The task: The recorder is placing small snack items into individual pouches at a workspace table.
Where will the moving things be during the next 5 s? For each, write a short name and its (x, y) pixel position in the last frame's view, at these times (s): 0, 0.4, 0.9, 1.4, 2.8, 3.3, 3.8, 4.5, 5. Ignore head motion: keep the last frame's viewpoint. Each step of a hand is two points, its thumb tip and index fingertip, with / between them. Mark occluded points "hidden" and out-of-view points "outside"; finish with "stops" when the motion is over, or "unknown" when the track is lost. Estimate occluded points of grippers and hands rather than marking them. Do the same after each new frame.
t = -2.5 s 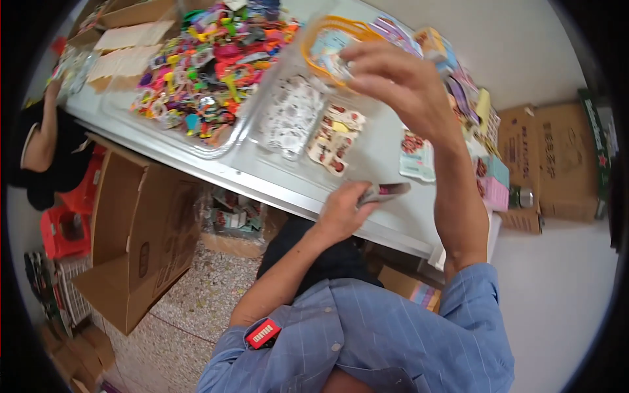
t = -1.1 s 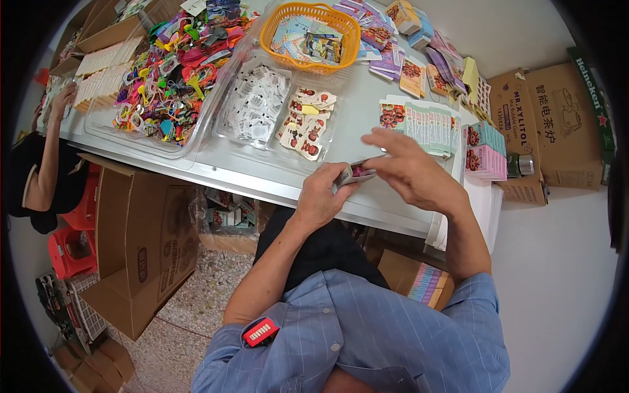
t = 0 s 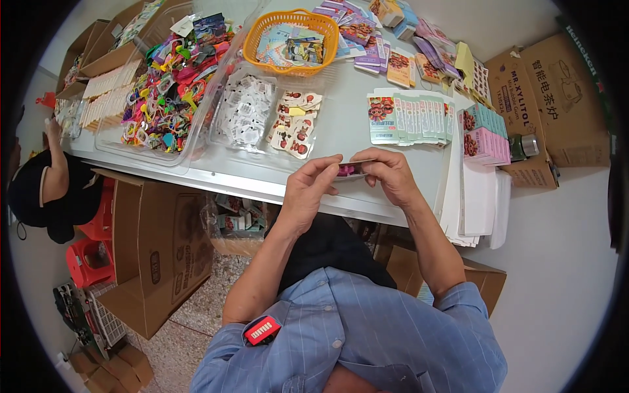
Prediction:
mint green cartoon snack box: (349, 170) (351, 169) (351, 166) (345, 202) (323, 266) (323, 266) (329, 241) (431, 175) (431, 175)
left hand: (333, 168)/(338, 158) (336, 172)/(340, 167) (338, 165)/(341, 154) (331, 190)/(330, 177) (313, 253)/(316, 252) (317, 263)/(319, 254) (309, 237)/(309, 228) (338, 218)/(334, 207) (339, 218)/(337, 209)
right hand: (366, 167)/(355, 162) (353, 166)/(348, 168) (365, 165)/(356, 156) (355, 187)/(349, 176) (334, 251)/(329, 249) (336, 260)/(331, 253) (325, 266)/(339, 231) (382, 126)/(416, 104) (374, 119)/(409, 96)

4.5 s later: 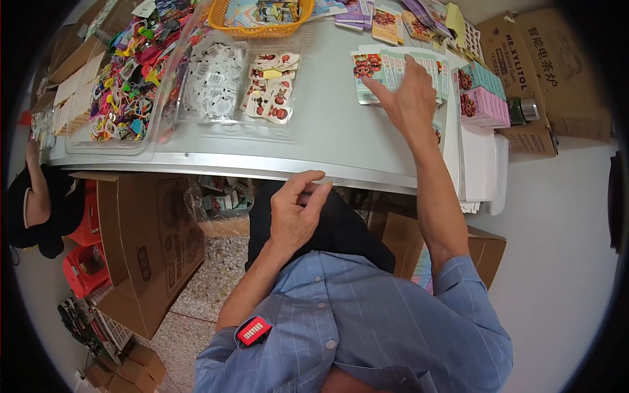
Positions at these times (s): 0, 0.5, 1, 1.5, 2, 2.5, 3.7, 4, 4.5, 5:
mint green cartoon snack box: (368, 76) (368, 76) (346, 127) (314, 189) (304, 209) (296, 222) (296, 240) (295, 245) stops
left hand: (326, 188)/(321, 176) (328, 188)/(325, 178) (326, 193)/(301, 137) (337, 238)/(332, 175) (324, 220)/(307, 194) (305, 226)/(292, 212) (281, 237)/(277, 224) (277, 240)/(276, 228) (276, 240)/(278, 231) (280, 246)/(283, 236)
right hand: (368, 84)/(405, 60) (359, 78)/(396, 53) (358, 113)/(348, 114) (335, 184)/(334, 154) (315, 209)/(303, 195) (303, 215)/(298, 207) (301, 228)/(298, 223) (298, 234)/(294, 229) (294, 234)/(288, 232) (298, 242)/(291, 236)

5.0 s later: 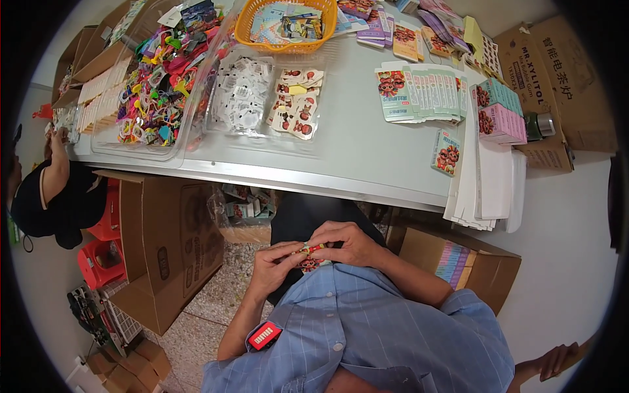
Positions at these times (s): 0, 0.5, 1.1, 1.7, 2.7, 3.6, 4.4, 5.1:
mint green cartoon snack box: (312, 257) (296, 222) (270, 199) (282, 187) (286, 178) (321, 186) (317, 186) (306, 184)
dark foil snack packet: (301, 27) (301, 27) (301, 27) (295, 33) (298, 26) (312, 145) (316, 175) (303, 171)
left hand: (300, 255)/(303, 246) (271, 222)/(289, 202) (272, 211)/(268, 195) (286, 200)/(279, 183) (289, 190)/(281, 175) (316, 199)/(305, 177) (316, 205)/(305, 183) (307, 202)/(296, 181)
right hand: (317, 253)/(311, 246) (315, 220)/(308, 206) (308, 65)/(299, 43) (305, 34)/(298, 20) (296, 30)/(287, 14) (328, 135)/(330, 118) (298, 80)/(302, 79) (294, 79)/(299, 75)

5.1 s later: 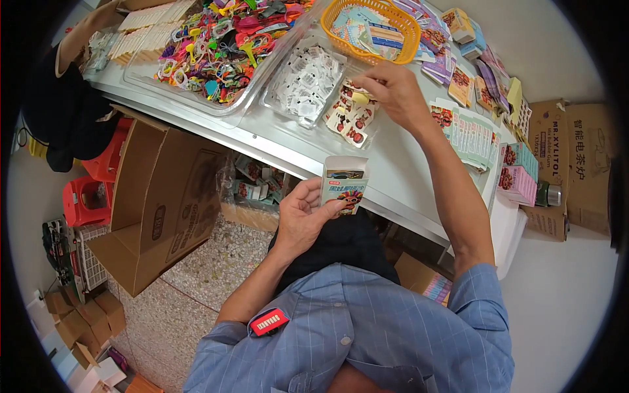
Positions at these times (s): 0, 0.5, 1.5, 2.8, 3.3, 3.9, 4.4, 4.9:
mint green cartoon snack box: (344, 187) (349, 185) (325, 179) (306, 173) (297, 175) (301, 180) stops
dark foil snack packet: (345, 174) (349, 175) (324, 169) hidden hidden hidden hidden hidden
yellow-backed cartoon sticker: (362, 90) (373, 162) hidden hidden hidden hidden hidden hidden
lime green plastic toy: hidden hidden hidden (299, 171) (294, 173) (306, 175) (315, 162) (297, 181)
left hand: (341, 204)/(333, 181) (344, 202)/(337, 178) (321, 198)/(313, 175) (306, 192)/(293, 175) (299, 190)/(287, 169) (304, 196)/(292, 174) (308, 195)/(297, 175) (308, 201)/(296, 177)
right hand: (363, 85)/(366, 82) (372, 171)/(369, 165) (245, 38)/(250, 34) (304, 193)/(315, 178) (305, 193)/(298, 174) (316, 180)/(319, 174) (309, 181)/(313, 171) (310, 207)/(303, 185)

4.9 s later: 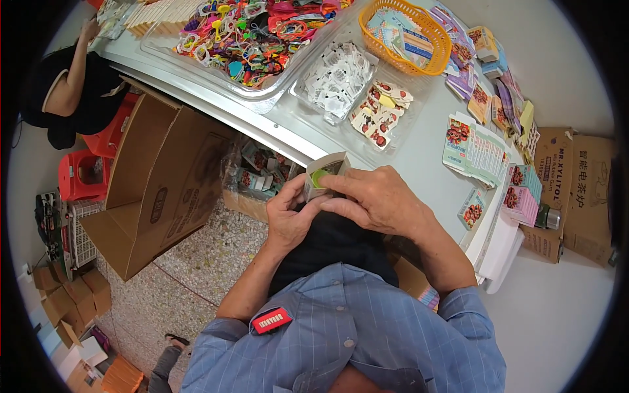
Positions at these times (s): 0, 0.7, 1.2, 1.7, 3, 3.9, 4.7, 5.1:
mint green cartoon snack box: (325, 177) (312, 170) (314, 172) (315, 174) (321, 174) (332, 247) (331, 240) (328, 242)
lime green plastic toy: (319, 178) (310, 172) (312, 173) (313, 174) (322, 176) (330, 250) hidden hidden
left hand: (323, 199)/(315, 172) (312, 190)/(302, 167) (313, 186)/(306, 166) (316, 193)/(308, 167) (327, 195)/(318, 163) (326, 262)/(329, 239) (320, 249)/(322, 236) (320, 243)/(320, 231)
right hand: (331, 206)/(325, 183) (367, 103)/(367, 92) (340, 82)/(350, 72) (343, 83)/(351, 76) (346, 169)/(343, 157) (347, 243)/(338, 239) (346, 241)/(339, 231) (332, 241)/(333, 230)

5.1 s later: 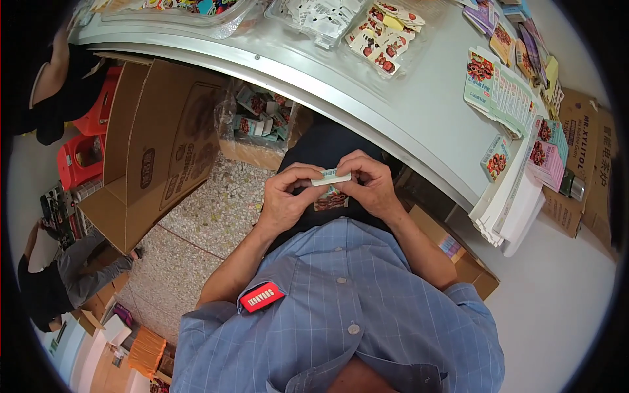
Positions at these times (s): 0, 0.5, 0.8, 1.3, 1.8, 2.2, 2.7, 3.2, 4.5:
mint green cartoon snack box: (331, 189) (329, 192) (331, 195) (332, 207) (336, 192) (343, 180) (364, 189) (374, 194) (358, 190)
left hand: (322, 190)/(321, 176) (318, 182)/(319, 171) (319, 188)/(320, 176) (324, 203)/(332, 186) (335, 209)/(324, 164) (338, 193)/(334, 156) (346, 202)/(361, 174) (352, 202)/(375, 176) (346, 199)/(363, 173)
right hand: (336, 187)/(336, 175) (338, 184)/(336, 169) (340, 189)/(336, 172) (343, 201)/(339, 188) (354, 205)/(358, 178) (354, 192)/(354, 180) (368, 199)/(361, 187) (364, 203)/(362, 187) (360, 198)/(355, 182)

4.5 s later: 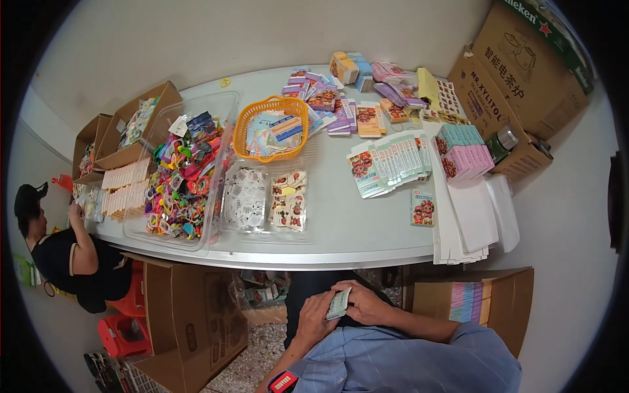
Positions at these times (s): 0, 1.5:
mint green cartoon snack box: (339, 304) (320, 295)
left hand: (338, 314)/(334, 291) (329, 296)/(320, 285)
right hand: (343, 308)/(333, 299) (390, 205)/(385, 201)

